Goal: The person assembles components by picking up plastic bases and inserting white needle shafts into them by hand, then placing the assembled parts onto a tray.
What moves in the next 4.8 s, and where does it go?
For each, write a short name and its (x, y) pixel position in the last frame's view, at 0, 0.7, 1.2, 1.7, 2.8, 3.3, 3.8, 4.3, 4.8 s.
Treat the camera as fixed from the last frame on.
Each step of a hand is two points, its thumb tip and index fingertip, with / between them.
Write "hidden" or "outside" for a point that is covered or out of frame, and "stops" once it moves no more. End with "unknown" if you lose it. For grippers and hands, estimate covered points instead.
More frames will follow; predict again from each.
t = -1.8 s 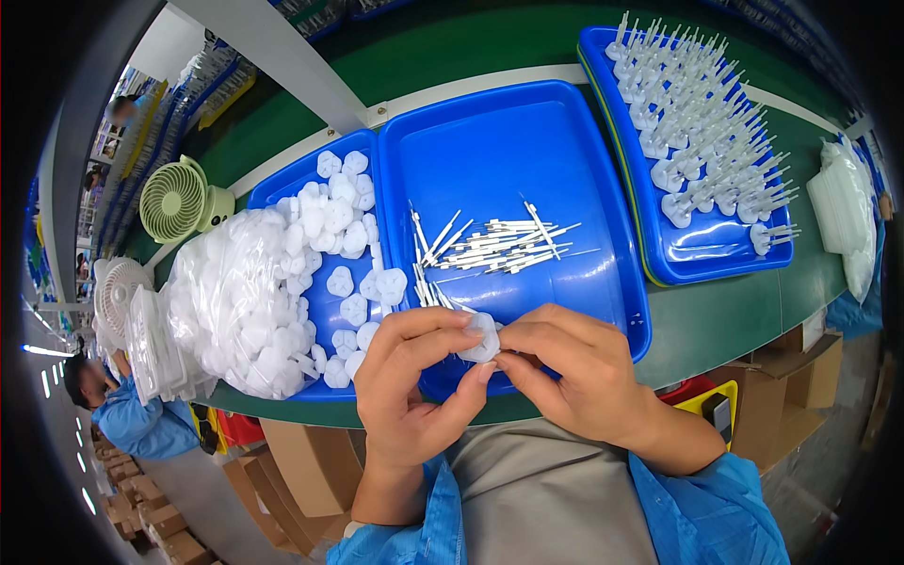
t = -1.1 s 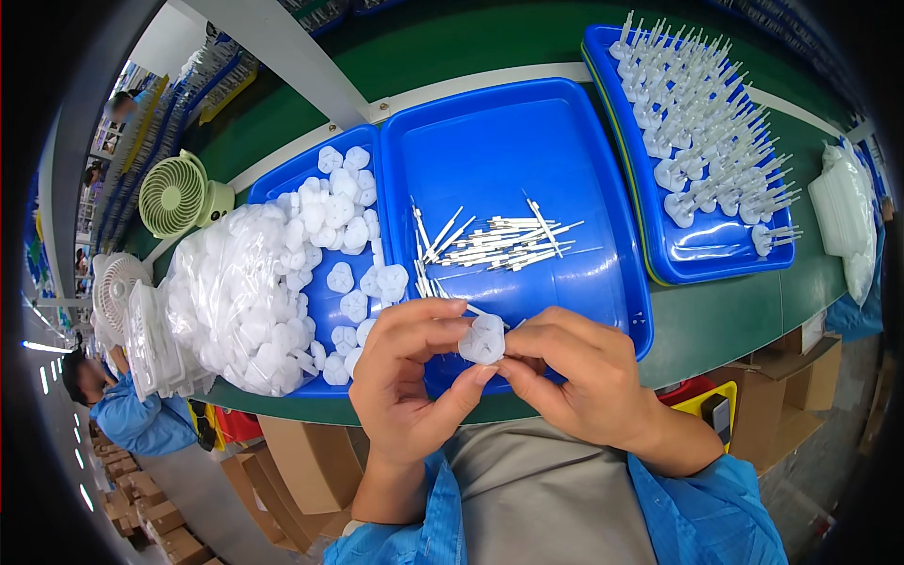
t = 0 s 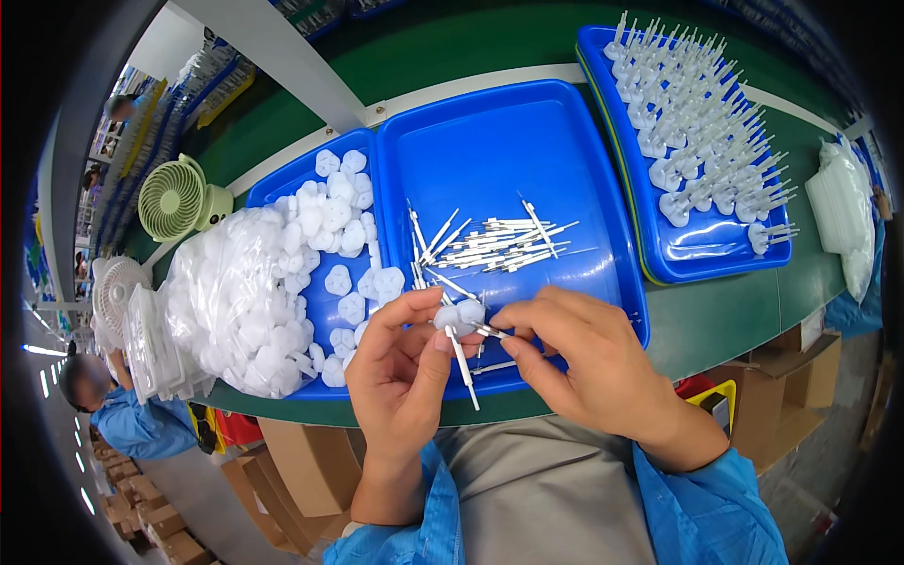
white triangular plastic base: (459, 316) (461, 320) (455, 321) (453, 321) (441, 362) (414, 363) (430, 366) (342, 318) (358, 327)
white needle shaft: (463, 366) (485, 361) (480, 362) (481, 367) (458, 406) (423, 406) (460, 397) (326, 332) (358, 362)
white needle shaft: (493, 332) (504, 327) (494, 336) (488, 340) (470, 387) (452, 384) (450, 382) (540, 296) (534, 266)
left hand: (441, 334)/(432, 290) (454, 345)/(449, 316) (446, 347)/(441, 315) (443, 348)/(437, 317) (430, 381)/(427, 354) (404, 381)/(399, 351) (411, 375)/(410, 335) (316, 326)/(326, 287) (329, 324)/(350, 296)
right hand: (514, 347)/(515, 330) (530, 343)/(517, 328) (510, 356)/(498, 332) (501, 357)/(492, 331) (496, 391)/(472, 379) (474, 392)/(453, 382) (466, 383)/(446, 374) (551, 304)/(540, 295) (546, 280)/(532, 266)

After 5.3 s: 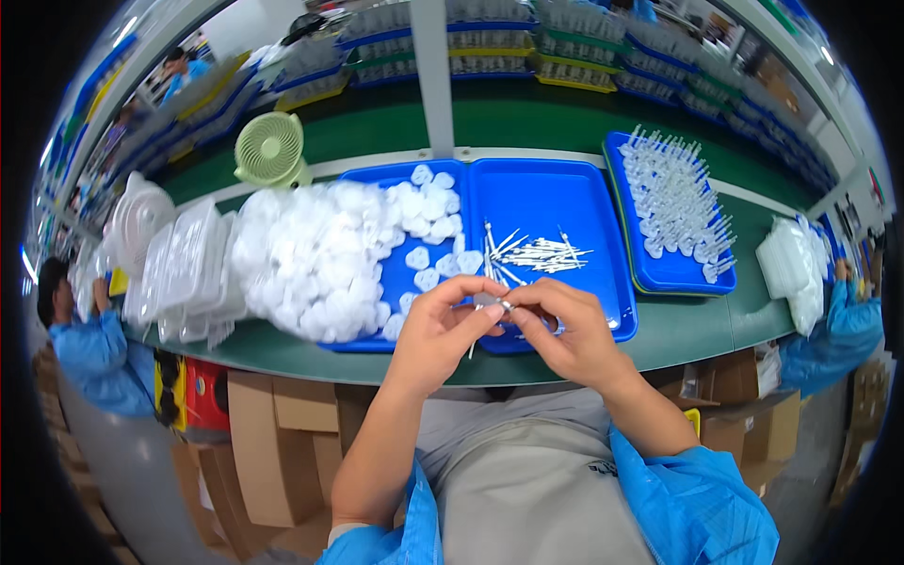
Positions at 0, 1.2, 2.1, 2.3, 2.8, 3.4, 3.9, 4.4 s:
white triangular plastic base: (487, 301) (516, 285) (501, 297) (494, 298) (494, 303) (507, 313) (514, 311) (516, 314)
white needle shaft: (472, 339) (515, 321) (515, 326) (507, 327) (510, 330) (518, 350) (522, 342) hidden
white needle shaft: (507, 305) (531, 302) (519, 307) (512, 308) (513, 309) (522, 316) hidden hidden
left hand: (496, 308)/(503, 292) (503, 293)/(518, 269) (488, 306)/(491, 291) (483, 310)/(486, 293) (485, 318)/(491, 297) (499, 323)/(496, 307) (506, 327)/(503, 308) (524, 329)/(510, 301)
right hand: (515, 315)/(507, 303) (542, 318)/(537, 302) (524, 316)/(526, 313) (519, 318)/(521, 315) (519, 318)/(521, 314) (522, 327)/(529, 326) (525, 322)/(539, 325) (525, 335)/(528, 312)

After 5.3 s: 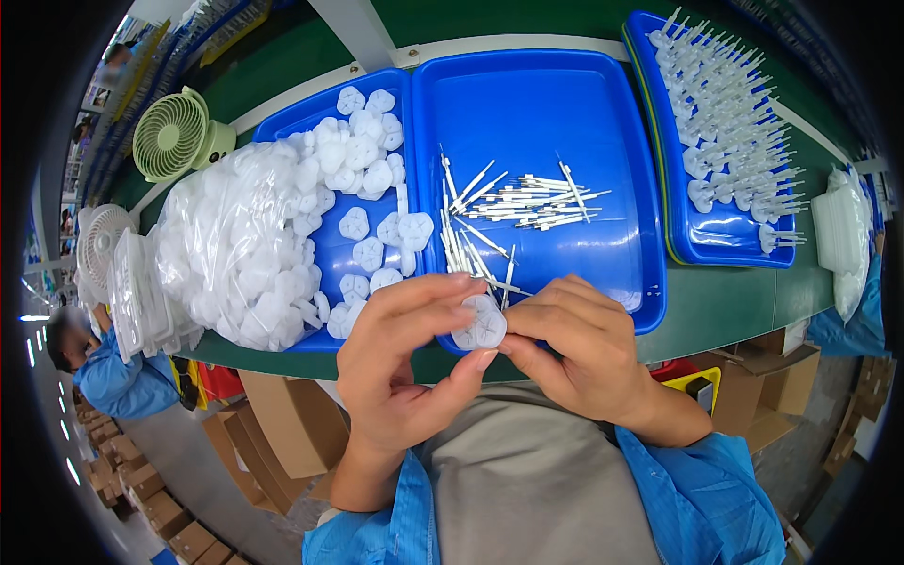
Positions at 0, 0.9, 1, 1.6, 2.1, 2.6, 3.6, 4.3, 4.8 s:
white triangular plastic base: (479, 322) (430, 274) (432, 274) (459, 279) (469, 284) (461, 294) (470, 298) (473, 309) (484, 310)
white needle shaft: hidden (429, 324) (435, 324) (475, 336) (496, 326) (490, 339) hidden hidden hidden
white needle shaft: hidden (419, 310) (424, 311) (456, 327) (486, 320) hidden hidden hidden hidden
white needle shaft: (482, 237) (494, 244) (497, 251) (492, 299) (494, 290) (486, 301) hidden hidden hidden
left hand: (489, 346)/(471, 317) (411, 286)/(406, 251) (414, 287)/(409, 251) (442, 297)/(438, 254) (458, 312)/(457, 279) (462, 312)/(451, 286) (476, 322)/(461, 301) (480, 330)/(472, 296) (485, 333)/(488, 308)
right hand: (496, 348)/(500, 321) (527, 262)/(528, 249) (527, 267)/(526, 253) (502, 313)/(504, 295) (501, 311)/(502, 303) (492, 318)/(502, 305) (499, 322)/(499, 301) (502, 335)/(503, 311) (503, 338)/(514, 318)

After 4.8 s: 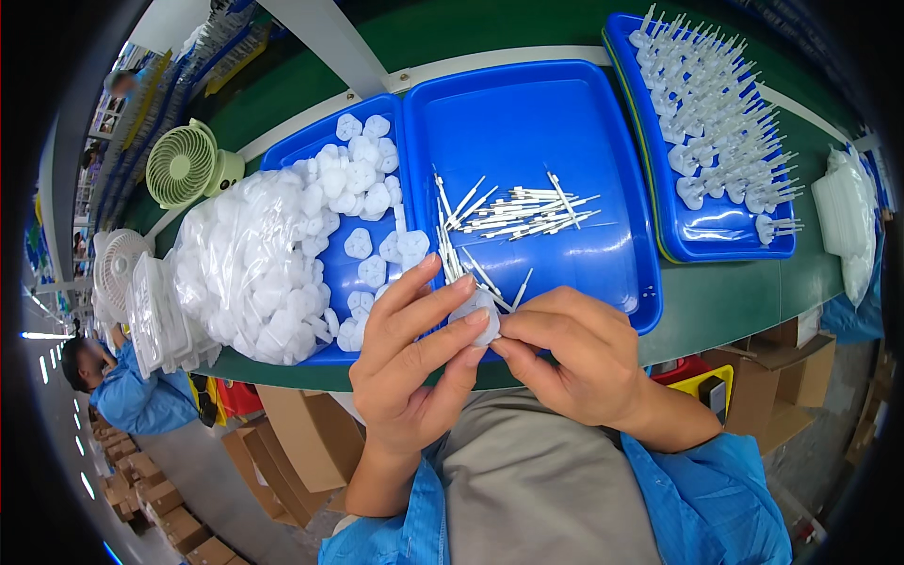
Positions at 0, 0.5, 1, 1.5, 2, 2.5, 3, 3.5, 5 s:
white triangular plastic base: (476, 318) (488, 309) (484, 314) (472, 281) (487, 284) (688, 224) (746, 220) stops
white triangular plastic base: (357, 243) (357, 243) (357, 243) (357, 243) (357, 243) (357, 243) (368, 248) (409, 256) (453, 284)
white needle shaft: hidden hidden hidden (452, 327) (500, 334) hidden hidden hidden hidden
white needle shaft: hidden hidden hidden (476, 332) (512, 334) hidden hidden hidden hidden
left hand: (481, 340)/(479, 316) (489, 330)/(487, 304) (480, 339)/(474, 311) (456, 297)/(436, 257) (474, 310)/(438, 275) (444, 302)/(415, 246) (366, 265)/(353, 244) (400, 292)/(395, 262) (439, 307)/(441, 281)
right hand: (498, 344)/(504, 324) (507, 330)/(508, 312) (507, 336)/(504, 306) (494, 336)/(496, 308) (507, 325)/(515, 306) (673, 251)/(701, 209) (639, 273)/(647, 247) (501, 297)/(512, 284) (489, 325)/(493, 309)

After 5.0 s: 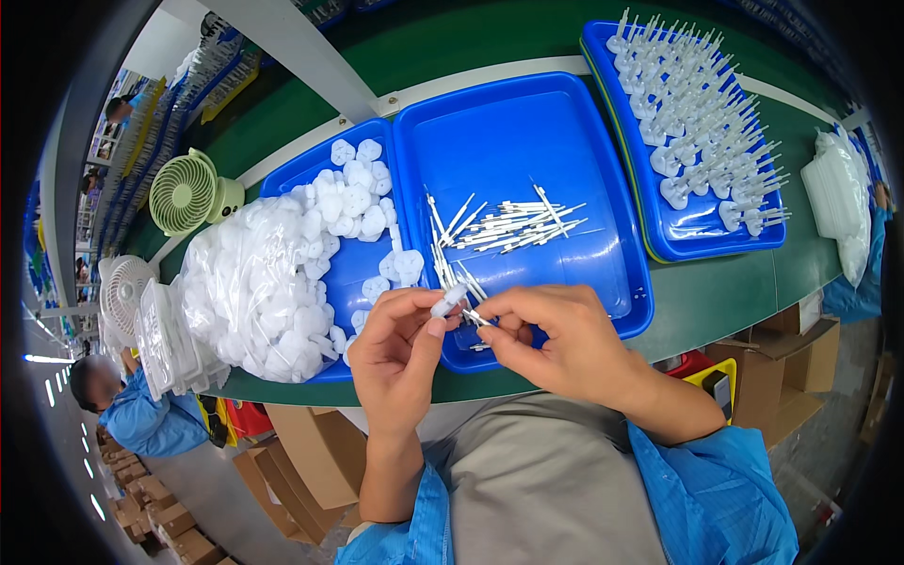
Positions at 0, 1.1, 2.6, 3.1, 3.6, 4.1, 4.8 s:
white triangular plastic base: (449, 299) (469, 314) (441, 291) (451, 294) (462, 302) (468, 310) (465, 318)
white needle shaft: (479, 319) (482, 318) (451, 327) (466, 335) (490, 339) (487, 362) hidden
white needle shaft: hidden hidden (508, 286) (484, 306) (508, 313) (484, 318) hidden
left hand: (437, 321)/(438, 297) (464, 332)/(455, 312) (426, 303)/(409, 272) (445, 314)/(432, 275) (458, 328)/(451, 298) (465, 326)/(456, 310) (472, 339)/(458, 312)
right hand: (485, 336)/(488, 321) (484, 327)/(497, 328) (527, 289)/(529, 275) (495, 322)/(492, 300) (496, 320)/(487, 302) (487, 334)/(491, 328) (489, 337)/(490, 321)

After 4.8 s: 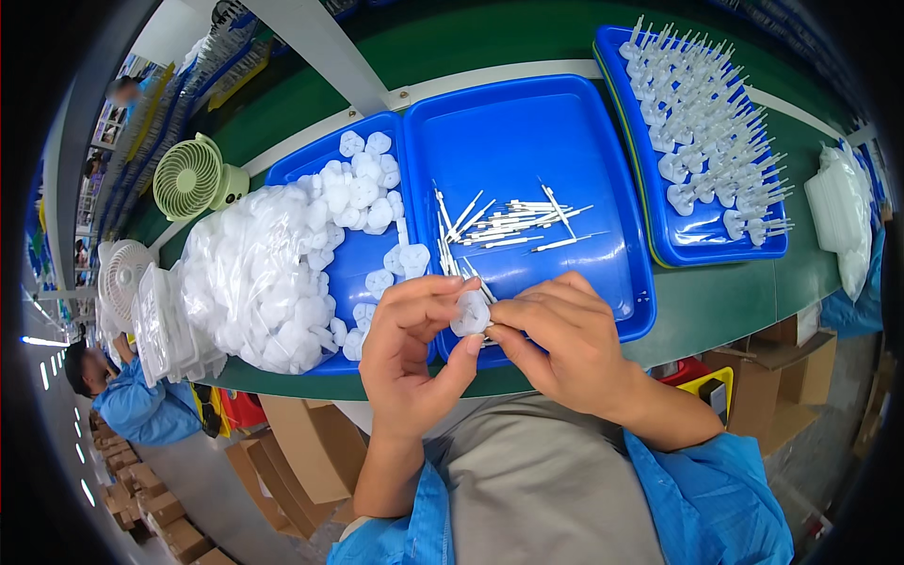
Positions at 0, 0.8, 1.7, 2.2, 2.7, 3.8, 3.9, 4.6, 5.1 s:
white triangular plastic base: (470, 314) (468, 316) (471, 295) (472, 297) (472, 304) (466, 316) (467, 318) (469, 321) (428, 300)
white needle shaft: hidden hidden (490, 342) (495, 323) (491, 332) hidden hidden hidden (447, 347)
white needle shaft: hidden hidden (497, 302) (496, 305) (492, 310) hidden hidden hidden (458, 335)
left hand: (476, 336)/(463, 307) (474, 335)/(462, 311) (460, 315)/(452, 275) (465, 323)/(461, 291) (466, 330)/(464, 300) (474, 336)/(458, 316) (469, 338)/(452, 313) (479, 346)/(467, 328) (426, 319)/(423, 293)
right hand: (493, 334)/(495, 318) (493, 345)/(493, 318) (505, 315)/(517, 299) (503, 321)/(512, 314) (497, 324)/(504, 314) (489, 339)/(490, 317) (490, 341)/(490, 318) (491, 347)/(491, 326) (513, 307)/(491, 293)

